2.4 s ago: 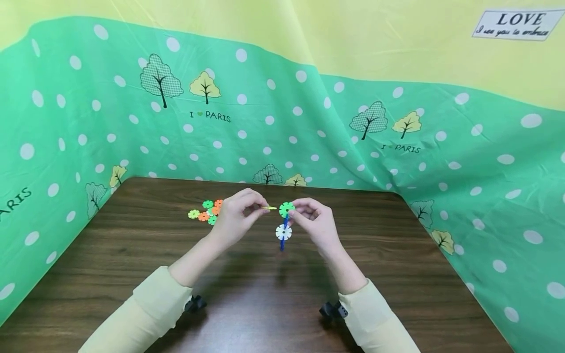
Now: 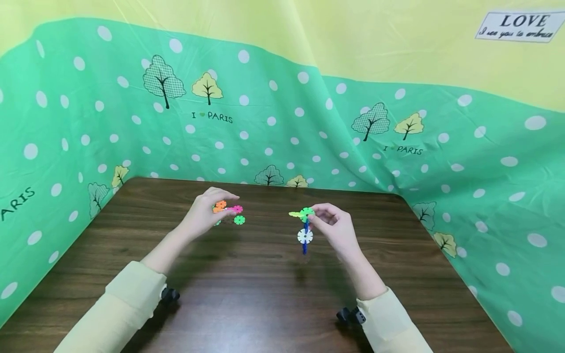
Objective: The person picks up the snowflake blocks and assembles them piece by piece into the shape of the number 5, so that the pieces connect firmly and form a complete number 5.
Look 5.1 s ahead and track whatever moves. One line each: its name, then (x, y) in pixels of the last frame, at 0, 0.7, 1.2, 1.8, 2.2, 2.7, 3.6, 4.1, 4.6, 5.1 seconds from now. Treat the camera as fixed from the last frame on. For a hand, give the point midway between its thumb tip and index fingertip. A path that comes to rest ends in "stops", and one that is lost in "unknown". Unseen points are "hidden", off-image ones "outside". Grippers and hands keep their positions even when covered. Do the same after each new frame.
snowflake block assembly with blue, white and brown stem: (305, 236) (305, 235) (306, 235) (303, 234) (300, 233) (299, 232) (301, 234) (298, 234) (294, 235) (290, 237)
yellow snowflake block: (295, 214) (295, 215) (295, 216) (294, 214) (293, 213) (293, 213) (293, 213) (289, 214) (285, 215) (282, 216)
orange snowflake block: (218, 211) (218, 211) (217, 211) (218, 215) (218, 215) (221, 208) (249, 201) (266, 206) (269, 212) (269, 214)
left hand: (244, 207) (226, 216) (227, 215) (227, 217) (228, 218) (233, 211) (260, 203) (277, 206) (283, 213) (280, 214)
right hand: (317, 215) (317, 214) (314, 212) (310, 215) (310, 215) (307, 217) (307, 217) (304, 217) (301, 217) (297, 219)

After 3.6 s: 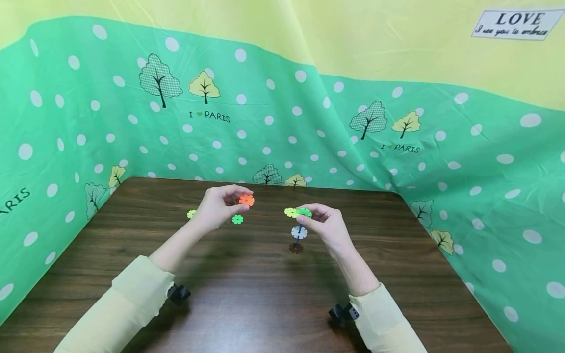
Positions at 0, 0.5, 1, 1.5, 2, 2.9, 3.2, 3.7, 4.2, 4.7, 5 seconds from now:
snowflake block assembly with blue, white and brown stem: (299, 232) (296, 233) (292, 234) (288, 236) (287, 238) (289, 238) (288, 237) (293, 239) (297, 245) (303, 244) (307, 243)
yellow snowflake block: (291, 212) (287, 213) (283, 214) (280, 215) (280, 217) (282, 221) (282, 218) (285, 218) (290, 222) (297, 224) (300, 222)
orange snowflake block: (246, 200) (263, 205) (268, 211) (269, 213) (269, 216) (272, 218) (273, 216) (274, 217) (280, 221) (286, 222) (288, 221)
left hand: (258, 202) (274, 205) (280, 212) (278, 213) (276, 214) (280, 217) (281, 214) (279, 215) (283, 219) (257, 210) (242, 211)
right hand: (305, 215) (302, 216) (299, 216) (295, 218) (293, 218) (294, 222) (295, 220) (295, 219) (288, 222) (293, 222) (296, 221)

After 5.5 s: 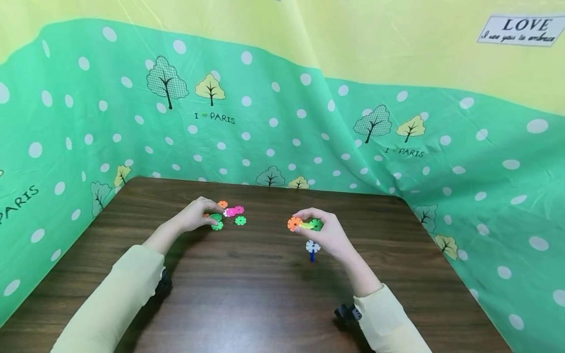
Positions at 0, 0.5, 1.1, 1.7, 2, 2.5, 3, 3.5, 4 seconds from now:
green snowflake block: (215, 218) (216, 218) (213, 215) (227, 211) (241, 209) (258, 208) (271, 216) (275, 217) (277, 218)
left hand: (228, 218) (225, 218) (223, 216) (237, 212) (249, 210) (265, 208) (279, 214) (281, 219) (282, 220)

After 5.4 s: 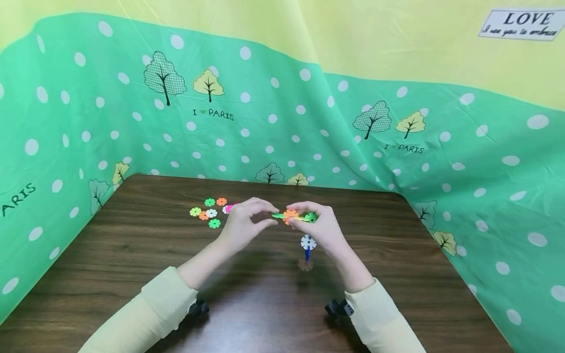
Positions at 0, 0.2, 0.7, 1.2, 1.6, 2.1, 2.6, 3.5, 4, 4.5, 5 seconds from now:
snowflake block assembly with blue, white and brown stem: (308, 242) (313, 242) (319, 241) (319, 240) (318, 240) (319, 240) (319, 240) (316, 240) (311, 239) stops
yellow snowflake block: (301, 219) (306, 218) (313, 219) (313, 218) (313, 218) (314, 219) (314, 218) (311, 219) (308, 218) stops
orange snowflake block: (290, 217) (296, 216) (303, 214) (304, 215) (303, 215) (305, 215) (304, 215) (301, 215) (297, 215) stops
green snowflake block: (279, 216) (284, 215) (291, 216) (291, 215) (292, 216) (292, 217) (291, 217) (289, 218) (284, 217) stops
green snowflake block: (214, 224) (214, 224) (214, 224) (214, 224) (215, 224) (214, 223) (221, 217) (247, 206) (263, 210) (270, 213) (269, 216)
left hand: (286, 218) (277, 214) (246, 208) (228, 220) (224, 224) (225, 225) (231, 219) (258, 207) (273, 210) (281, 215) (280, 217)
right hand: (296, 215) (301, 215) (307, 216) (309, 216) (308, 217) (309, 218) (309, 218) (307, 218) (302, 217) (299, 217) (297, 219)

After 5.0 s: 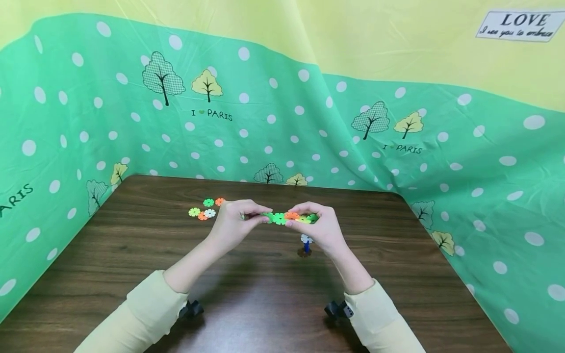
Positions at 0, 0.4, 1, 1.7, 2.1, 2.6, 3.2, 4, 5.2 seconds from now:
snowflake block assembly with blue, white and brown stem: (306, 238) (305, 240) (312, 240) (289, 246) (288, 250) (289, 252) (286, 256) (282, 256) (280, 253)
yellow snowflake block: (303, 219) (302, 220) (308, 219) (300, 232) (301, 237) (306, 237) (306, 242) (302, 242) (299, 240)
orange snowflake block: (292, 216) (291, 217) (298, 216) (292, 227) (293, 231) (302, 229) (304, 233) (300, 232) (298, 231)
green snowflake block: (279, 219) (278, 220) (285, 218) (286, 220) (288, 223) (298, 222) (302, 223) (298, 223) (296, 222)
green snowflake block: (267, 216) (268, 217) (276, 215) (280, 213) (284, 215) (294, 212) (300, 214) (296, 213) (294, 212)
green snowflake block: (239, 218) (239, 218) (239, 218) (239, 218) (239, 218) (239, 218) (239, 218) (239, 219) (252, 203)
left hand: (279, 217) (280, 219) (281, 217) (285, 211) (290, 214) (260, 206) (241, 212) (248, 220) (262, 207)
right hand: (296, 219) (296, 220) (302, 218) (299, 216) (295, 216) (306, 213) (310, 215) (306, 215) (304, 213)

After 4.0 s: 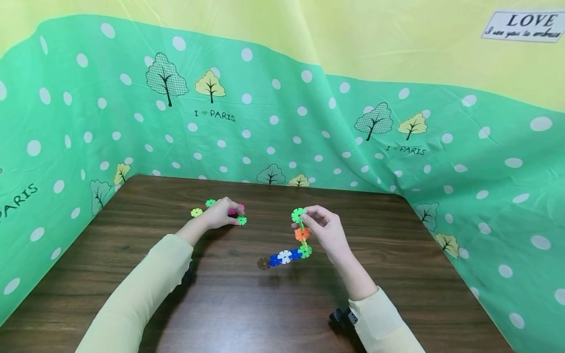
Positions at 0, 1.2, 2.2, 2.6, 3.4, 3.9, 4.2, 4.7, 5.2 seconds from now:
snowflake block assembly with blue, white and brown stem: (284, 257) (282, 254) (273, 252) (275, 256) (267, 252) (280, 243) (284, 246) (286, 251) (287, 251)
yellow snowflake block: (304, 243) (301, 241) (294, 242) (297, 244) (290, 244) (301, 240) (306, 239) stops
orange snowflake block: (302, 233) (300, 232) (293, 232) (295, 233) (290, 234) (301, 231) (305, 232) stops
green snowflake block: (241, 220) (254, 204) (280, 213) (282, 213) (285, 214) (292, 213) (294, 216) stops
left hand: (250, 220) (264, 208) (288, 213) (291, 213) (291, 214) (265, 205) (241, 202) (223, 212) (221, 216)
right hand: (308, 217) (306, 215) (303, 212) (303, 212) (295, 215) (306, 215) stops

